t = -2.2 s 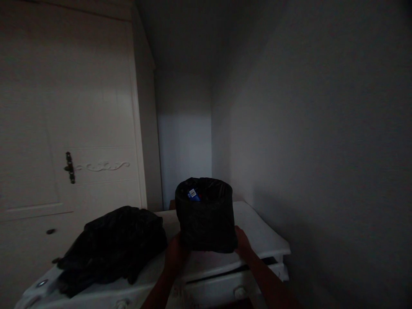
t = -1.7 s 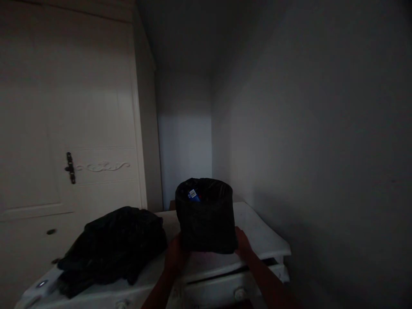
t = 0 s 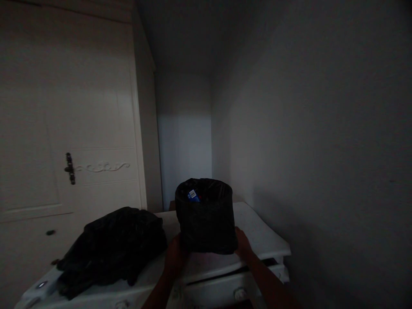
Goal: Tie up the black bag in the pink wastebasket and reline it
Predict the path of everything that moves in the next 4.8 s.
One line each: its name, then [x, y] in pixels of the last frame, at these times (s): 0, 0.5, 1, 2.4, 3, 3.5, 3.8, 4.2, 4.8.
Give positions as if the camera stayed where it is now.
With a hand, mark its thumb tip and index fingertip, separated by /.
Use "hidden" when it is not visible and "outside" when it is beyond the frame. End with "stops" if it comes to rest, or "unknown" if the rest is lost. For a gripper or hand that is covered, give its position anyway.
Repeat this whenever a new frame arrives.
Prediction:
black plastic bag: [205, 217] [205, 218] [199, 214] [201, 189] [200, 188] [201, 187] [198, 189] stops
left hand: [187, 242]/[190, 235] [187, 242]/[190, 237] [172, 218]/[171, 211] [177, 189]/[177, 183] [195, 190]/[195, 182] [183, 182]/[185, 183] [181, 193]/[184, 193] unknown
right hand: [231, 239]/[227, 234] [231, 242]/[226, 236] [229, 237]/[224, 233] [231, 177]/[228, 176] [199, 177]/[194, 170] [220, 185]/[219, 179] [221, 182]/[223, 185] [227, 178]/[228, 187] [222, 170]/[222, 161]

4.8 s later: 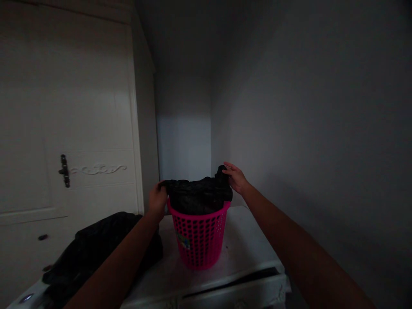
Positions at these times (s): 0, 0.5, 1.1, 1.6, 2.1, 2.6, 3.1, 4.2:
left hand: [166, 186]/[168, 182] [156, 179]/[160, 178] [163, 175]/[166, 169] [169, 176]/[172, 171] [186, 200]/[178, 174] [190, 184]/[191, 179] [178, 184]/[179, 180] [181, 180]/[180, 180]
right hand: [222, 173]/[222, 164] [222, 164]/[224, 157] [215, 167]/[215, 156] [215, 175]/[217, 158] [178, 194]/[177, 192] [223, 181]/[227, 182] [237, 158]/[236, 148] [211, 181]/[206, 176]

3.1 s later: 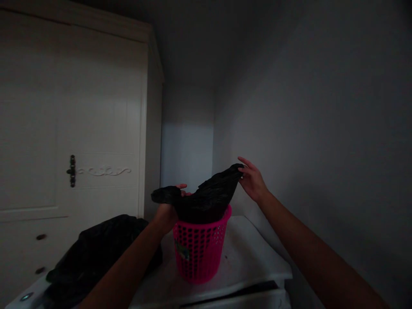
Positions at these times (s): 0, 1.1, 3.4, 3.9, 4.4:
right hand: [239, 168]/[238, 159] [214, 188]/[210, 184] [202, 178]/[196, 187] [197, 182]/[195, 189] unknown

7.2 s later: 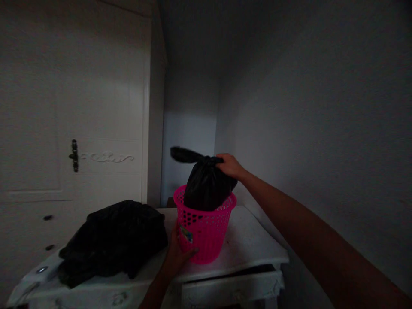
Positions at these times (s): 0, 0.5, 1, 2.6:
black plastic bag: [207, 184] [235, 197] [258, 208] [257, 217]
black plastic bag: [116, 239] [116, 239] [116, 239] [153, 194]
pink plastic wastebasket: [204, 229] [202, 224] [203, 223] [214, 235]
left hand: [195, 247]/[178, 219] [194, 245]/[178, 219] [195, 245]/[178, 219] [163, 142]/[167, 147]

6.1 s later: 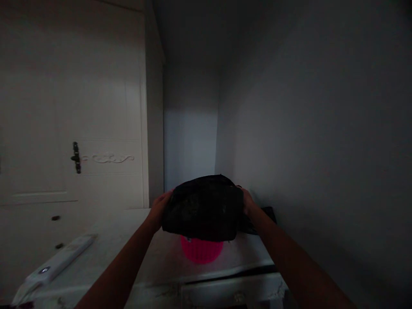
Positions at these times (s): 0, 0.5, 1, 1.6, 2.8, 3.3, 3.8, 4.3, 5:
black plastic bag: [203, 209] [203, 217] [202, 225] [199, 216] [195, 219] stops

